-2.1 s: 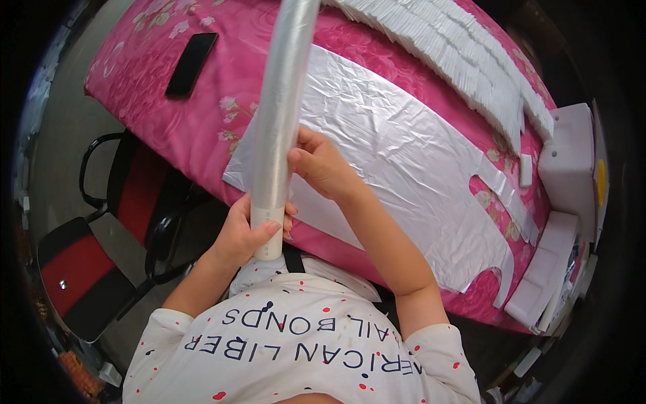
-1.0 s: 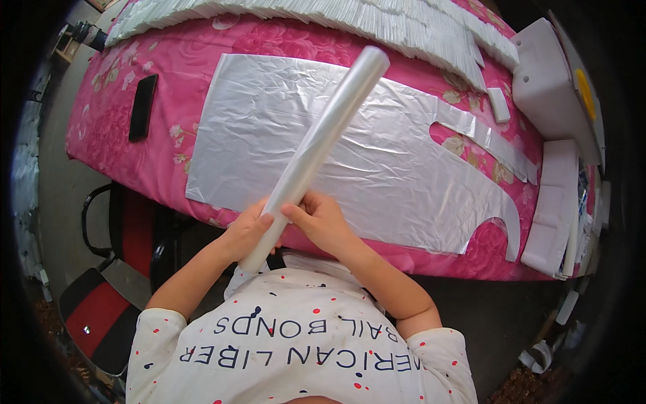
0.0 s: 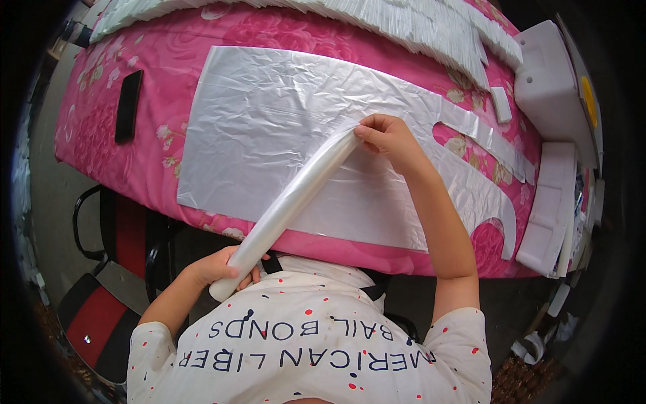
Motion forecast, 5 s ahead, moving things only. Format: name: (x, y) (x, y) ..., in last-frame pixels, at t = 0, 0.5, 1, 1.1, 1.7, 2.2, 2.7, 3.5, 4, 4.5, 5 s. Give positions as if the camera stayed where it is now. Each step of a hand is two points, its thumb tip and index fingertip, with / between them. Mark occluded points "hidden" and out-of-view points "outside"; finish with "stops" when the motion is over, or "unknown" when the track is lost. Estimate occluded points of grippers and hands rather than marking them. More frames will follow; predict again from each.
cream plastic pipe: (285, 210) (277, 267) (363, 186) (366, 179) (371, 183) (457, 169) (385, 128) stops
translucent white plastic apron: (301, 189) (425, 157) (370, 141) (374, 141) (362, 147) (360, 157) (352, 167) (358, 166) (361, 159) (362, 151) (364, 160)
left hand: (238, 274)/(268, 259) (216, 298)/(228, 282) (319, 207)/(342, 187) (324, 230)/(345, 208) (343, 265)/(349, 219) (332, 257)/(355, 214) (334, 267)/(353, 231) (315, 247)/(341, 228) (334, 194)/(340, 160) (343, 203)/(355, 166) (340, 181)/(357, 157)
right hand: (358, 126)/(356, 129) (484, 120)/(481, 122) (422, 90)/(420, 92) (420, 90)/(417, 92) (374, 198)/(381, 165) (455, 193)/(466, 169) (393, 138)/(384, 113) (361, 215)/(349, 196) (366, 188)/(365, 189) (364, 184)/(372, 174) (379, 176)/(371, 152)

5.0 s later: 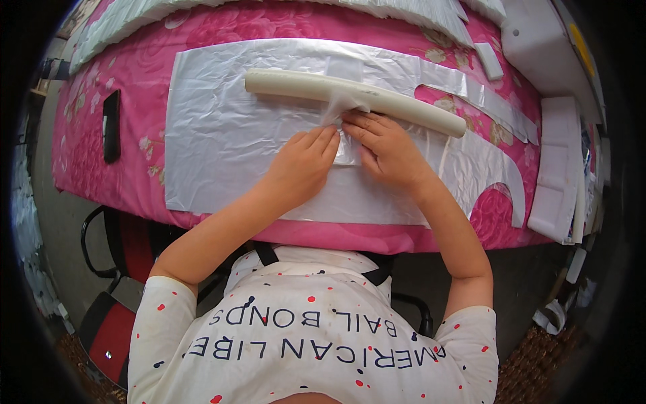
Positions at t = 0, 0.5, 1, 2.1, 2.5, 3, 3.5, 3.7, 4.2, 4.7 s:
cream plastic pipe: (359, 96) (359, 96) (359, 96) (359, 96) (359, 96) (359, 96) (359, 96) (359, 96) (345, 137) (379, 159)
translucent white plastic apron: (343, 136) (334, 187) (331, 166) (343, 174) (300, 194) (288, 225) (485, 60) stops
translucent white plastic apron: (298, 121) (298, 121) (298, 121) (298, 121) (298, 121) (298, 121) (298, 121) (298, 121) (298, 121) (400, 145)
left hand: (322, 163)/(335, 134) (308, 224)/(332, 202) (319, 184)/(303, 149) (349, 203)/(332, 140) (255, 239)/(263, 235) (270, 235)/(272, 222) (285, 221)/(290, 203) (282, 219)/(288, 201) (343, 197)/(351, 152) (393, 216)/(401, 177)
right hand: (362, 151)/(349, 127) (351, 213)/(341, 200) (350, 172)/(355, 184) (350, 184)/(359, 177) (271, 199)/(273, 157) (305, 215)/(310, 211) (498, 58)/(498, 58) (484, 54)/(489, 49) (390, 191)/(392, 171) (504, 184)/(512, 174)

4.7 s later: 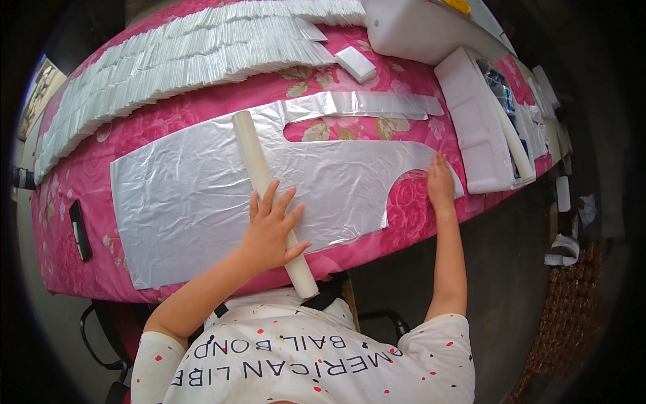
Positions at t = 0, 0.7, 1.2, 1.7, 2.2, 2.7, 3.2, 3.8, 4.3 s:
cream plastic pipe: (271, 202) (272, 203) (272, 203) (272, 203) (266, 205) (293, 199) (286, 203) stops
translucent white plastic apron: (293, 182) (255, 198) (252, 192) (251, 193) (247, 191) (248, 193) (255, 182) (257, 179) (233, 192)
left hand: (306, 245)/(300, 209) (290, 223)/(295, 207) (263, 227)/(267, 223) (243, 234)/(245, 226) (147, 243)/(149, 236) (234, 216)/(234, 185) (277, 211)/(269, 180) stops
right hand: (426, 167)/(431, 154) (300, 235)/(301, 226) (323, 209)/(318, 182) (427, 184)/(427, 170) (280, 283)/(302, 273) (303, 279)/(323, 271) (280, 216)/(305, 218) (384, 74)/(376, 69) (176, 121)/(167, 101)

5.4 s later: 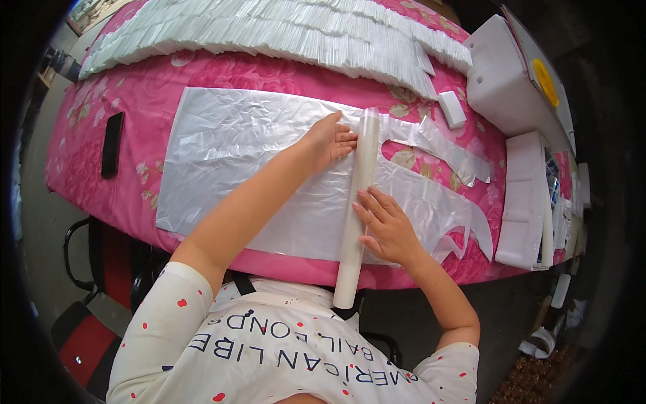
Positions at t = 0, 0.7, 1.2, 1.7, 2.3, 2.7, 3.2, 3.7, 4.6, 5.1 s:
cream plastic pipe: (358, 207) (211, 188) (175, 177) (250, 169) (261, 225) (254, 233) (275, 271) (305, 190) (405, 165) (317, 159)
translucent white plastic apron: (308, 182) (208, 167) (177, 158) (256, 143) (273, 206) (278, 200) (328, 170) (309, 160) (301, 179) (297, 191)
left hand: (340, 111)/(348, 126) (149, 227)/(157, 218) (188, 255)/(175, 229) (219, 222)/(239, 221) (231, 277)/(235, 278) (225, 282)/(230, 280) (217, 289)/(219, 268) (280, 262)/(295, 228) (289, 280)/(303, 238) (291, 284)/(304, 250)
right hand: (359, 237)/(356, 204) (215, 202)/(204, 180) (159, 159)/(175, 129) (230, 144)/(248, 126) (326, 137)/(324, 143) (338, 130)/(339, 134) (384, 107)/(384, 107) (342, 107)/(343, 107) (402, 183)/(403, 158) (332, 170)/(318, 149)

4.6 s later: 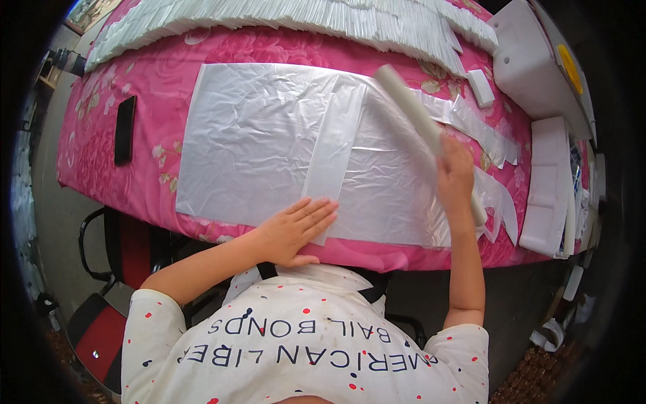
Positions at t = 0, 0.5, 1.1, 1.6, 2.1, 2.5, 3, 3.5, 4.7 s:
cream plastic pipe: (439, 143) (349, 135) (351, 124) (351, 124) (351, 124) (350, 125) (373, 95) stops
translucent white plastic apron: (332, 157) (327, 169) (329, 162) (329, 174) (335, 143) (335, 141) (336, 142) (336, 143) (323, 174)
left hand: (319, 263)/(334, 218) (321, 267)/(335, 231) (295, 255)/(308, 246) (308, 238)/(318, 182) (327, 214)/(329, 169) (328, 212)/(328, 167) (316, 184)/(328, 158) (317, 191)/(324, 176) (312, 181)/(303, 140)
right hand: (436, 162)/(437, 136) (364, 147)/(351, 125) (344, 218)/(322, 198) (343, 202)/(334, 188) (341, 169)/(343, 177) (373, 161)/(376, 135) (362, 168)/(343, 152) (356, 171)/(339, 157) (335, 177)/(342, 190)

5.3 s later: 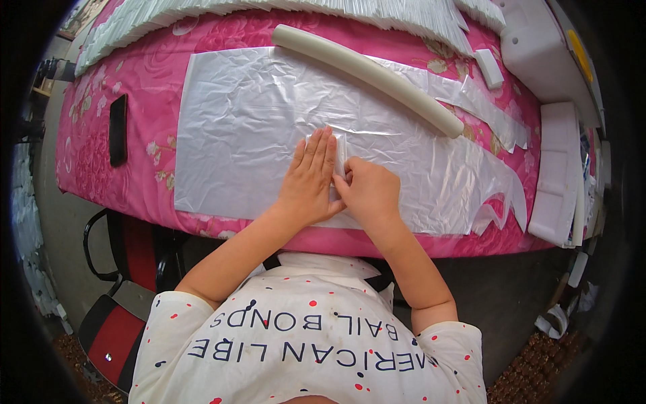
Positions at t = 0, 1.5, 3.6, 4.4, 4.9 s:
cream plastic pipe: (376, 74) (376, 74) hidden (408, 166) (408, 166)
translucent white plastic apron: (335, 162) (467, 69) (493, 65) stops
translucent white plastic apron: (348, 136) (348, 136) (359, 150) (371, 140) (366, 148)
left hand: (350, 196)/(330, 135) (267, 234)/(270, 216) unknown
right hand: (340, 178)/(349, 172) (474, 72)/(470, 69) (511, 197)/(517, 187) (352, 263)/(347, 223) (361, 221)/(373, 208)

